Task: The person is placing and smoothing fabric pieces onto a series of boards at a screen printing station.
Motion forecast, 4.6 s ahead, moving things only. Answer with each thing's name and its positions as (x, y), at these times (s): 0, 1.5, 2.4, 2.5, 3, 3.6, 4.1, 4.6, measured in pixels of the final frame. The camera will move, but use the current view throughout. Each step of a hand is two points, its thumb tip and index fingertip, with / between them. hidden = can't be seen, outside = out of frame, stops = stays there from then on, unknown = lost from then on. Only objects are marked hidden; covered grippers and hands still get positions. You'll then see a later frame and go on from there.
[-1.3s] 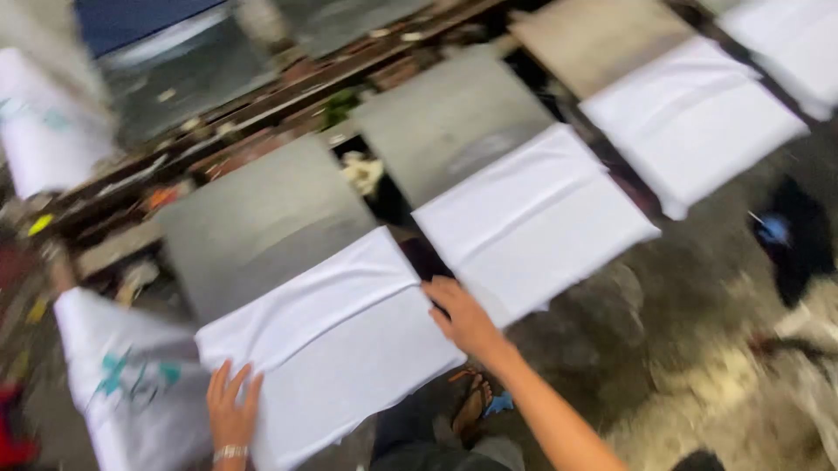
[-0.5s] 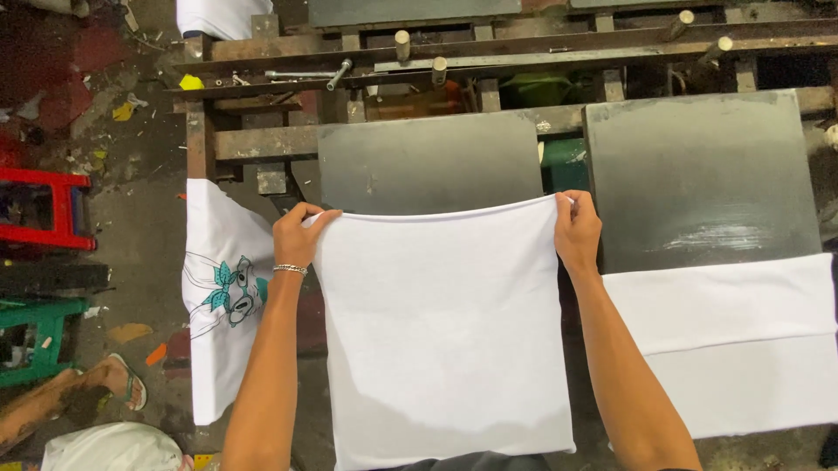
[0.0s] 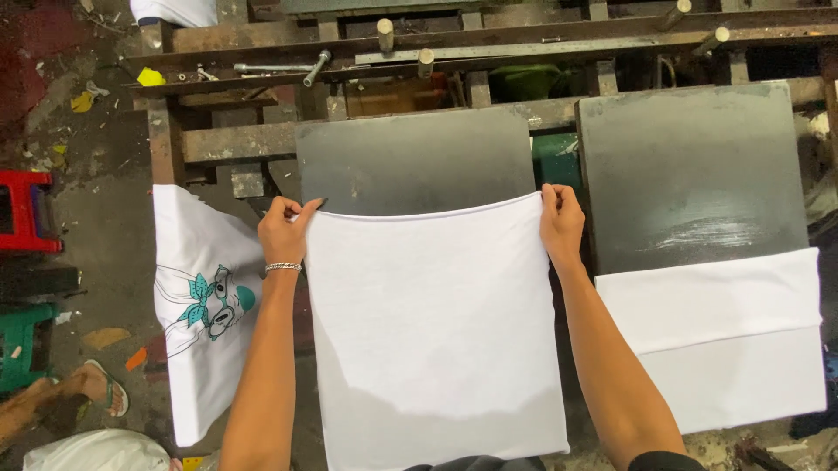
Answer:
white fabric piece: (435, 334) (366, 315) stops
white fabric piece: (720, 343) (720, 343) (697, 311) (686, 307) (693, 305) (682, 301) (701, 299) (696, 286)
left hand: (320, 202)/(300, 215) (543, 340)/(562, 328) (566, 203)/(557, 210) (561, 202)/(551, 209) (685, 294)/(687, 265) (682, 270)/(662, 229) (633, 161)/(584, 140) outside
right hand: (549, 187)/(545, 193) (749, 329)/(744, 297) (790, 173)/(788, 181) (781, 168)/(778, 179) (710, 318)/(702, 280) (727, 251)/(726, 208) (785, 163)/(801, 126) outside

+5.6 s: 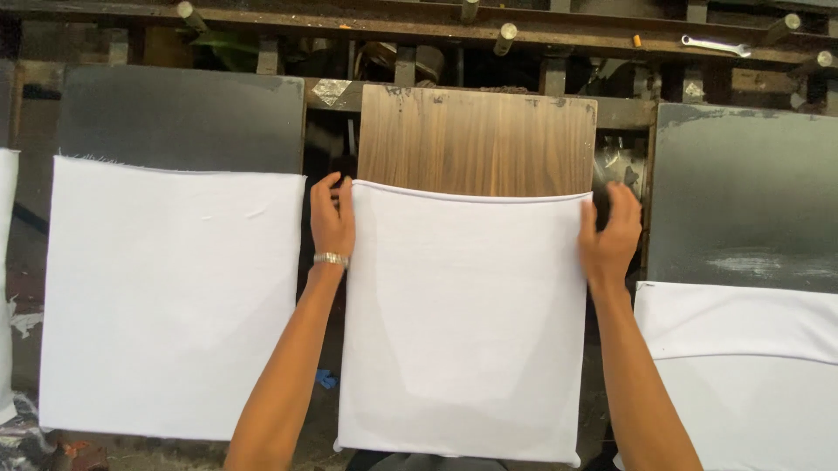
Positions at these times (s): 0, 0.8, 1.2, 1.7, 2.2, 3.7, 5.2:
white fabric piece: (465, 321) (449, 315) (447, 308) (447, 308) (447, 308) hidden hidden
white fabric piece: (746, 379) (746, 379) (746, 379) (741, 384) (716, 339) (646, 286) (646, 286)
left hand: (348, 181)/(341, 178) (467, 293)/(476, 244) (512, 263)/(525, 232) (618, 322)/(614, 316) (625, 200)/(617, 200) outside outside
right hand: (586, 201)/(608, 184) (484, 284)/(482, 237) (822, 385)/outside outside outside outside outside

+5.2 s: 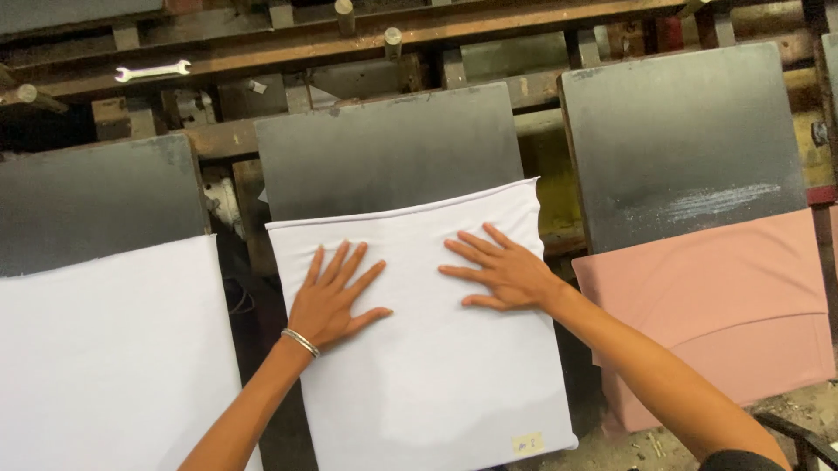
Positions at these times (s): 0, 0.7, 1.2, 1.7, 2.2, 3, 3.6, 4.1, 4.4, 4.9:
white fabric piece with sticker: (422, 334) (380, 320) (380, 320) (380, 320) (380, 320) (380, 320) (380, 320) hidden hidden hidden
pink fabric piece: (714, 314) (714, 314) (669, 311) (671, 273) (657, 269) (648, 267) (586, 263) stops
left hand: (389, 312)/(385, 263) (509, 319)/(509, 293) (599, 348)/(609, 336) (572, 153)/(568, 150) (553, 138)/(546, 139) (624, 188)/(616, 143) (833, 322)/outside outside outside (808, 88)/(803, 87)
right hand: (461, 304)/(440, 269) (664, 266)/(657, 240) (814, 289)/(806, 280) (797, 113)/(796, 117) (771, 92)/(778, 99) (709, 154)/(693, 118) outside outside outside outside

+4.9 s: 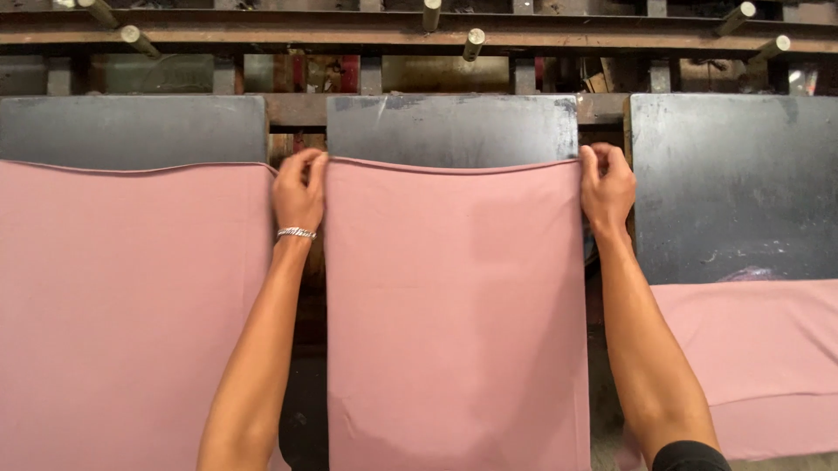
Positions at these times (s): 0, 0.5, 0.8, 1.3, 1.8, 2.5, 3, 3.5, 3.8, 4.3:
pink fabric piece: (456, 321) (444, 320) (447, 321) (423, 305) (384, 290) stops
pink fabric piece: (753, 373) (753, 373) (753, 373) (753, 373) (725, 379) (681, 317) (698, 320) (669, 314) (644, 308) (632, 298)
left hand: (324, 157)/(322, 155) (414, 291)/(420, 239) (394, 203)/(384, 151) (428, 194)/(409, 148) (640, 402)/(650, 381) (625, 161)/(617, 162) (665, 204)/(642, 167) (698, 208)/(682, 161) (725, 302)/(739, 253) (731, 183)/(696, 137)
right hand: (582, 147)/(589, 148) (484, 286)/(469, 243) (489, 196)/(479, 156) (511, 222)/(505, 179) (834, 397)/(837, 368) (822, 158)/(820, 159) (834, 216)/outside (794, 188)/(771, 154) (794, 299)/(775, 253) outside

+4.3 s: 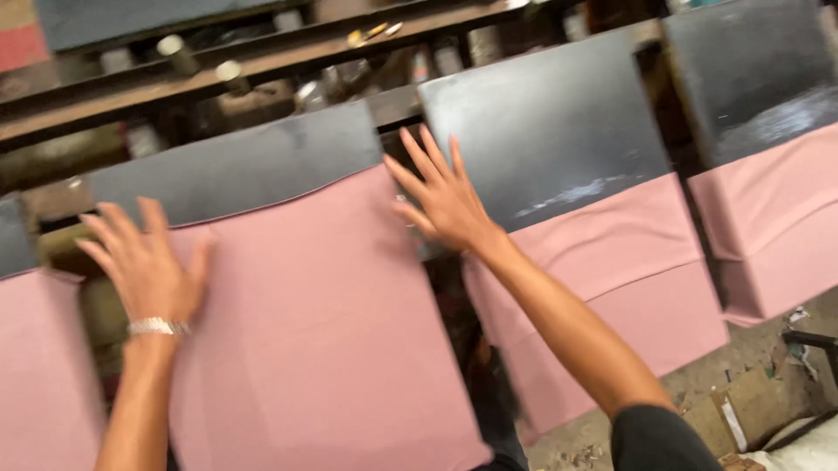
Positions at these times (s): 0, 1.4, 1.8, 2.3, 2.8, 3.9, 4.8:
pink fabric piece: (321, 334) (241, 340) (241, 340) (241, 340) (241, 340) (241, 340) hidden
pink fabric piece: (596, 298) (591, 245) (575, 243) (571, 249) (576, 240) (704, 223) (704, 223)
pink fabric piece: (775, 220) (775, 220) (775, 220) (775, 220) (775, 220) (737, 229) (720, 194)
left hand: (209, 238)/(145, 201) (489, 155)/(470, 138) (542, 205)/(535, 156) (549, 249)/(545, 205) (508, 169)/(482, 134) (730, 227)/(723, 222) (669, 86)/(658, 88)
right hand: (393, 206)/(386, 159) (634, 126)/(643, 90) (598, 182)/(568, 153) (616, 214)/(596, 173) (593, 171)/(584, 129) outside (824, 27)/(821, 29)

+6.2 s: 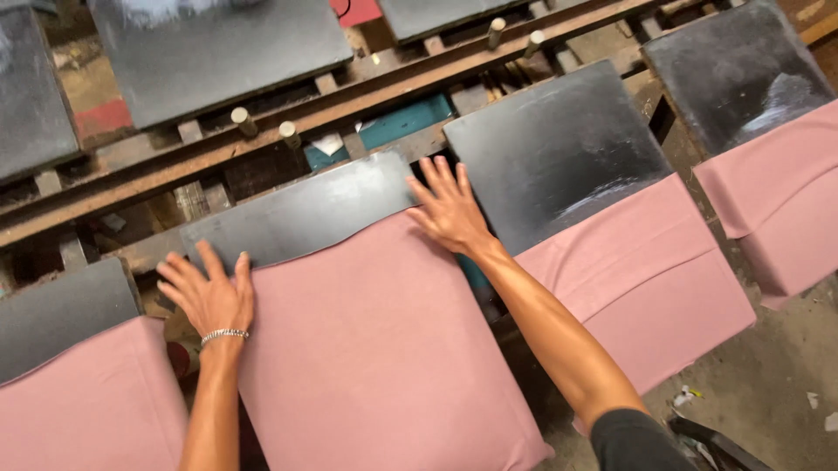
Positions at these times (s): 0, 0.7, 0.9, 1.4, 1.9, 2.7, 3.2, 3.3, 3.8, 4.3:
pink fabric piece: (386, 360) (348, 373) stops
pink fabric piece: (635, 288) (573, 274) (575, 275) (585, 272) (574, 280) (572, 280) (577, 272) (574, 271) (575, 252) (562, 255)
left hand: (246, 262)/(201, 243) (537, 333)/(529, 318) (534, 322)/(533, 312) (525, 274)/(520, 267) (465, 192)/(462, 189) (452, 189)/(451, 188) (603, 230)/(585, 196) (582, 211)/(564, 179) (580, 226)/(560, 192) (603, 174)/(567, 145)
right hand: (406, 213)/(405, 180) (675, 241)/(675, 223) (694, 224)/(689, 222) (702, 218)/(697, 226) (643, 108)/(646, 120) (617, 97)/(627, 111) (619, 234)/(591, 208) (605, 205)/(580, 183) (640, 232)/(613, 202) (708, 169)/(708, 138)

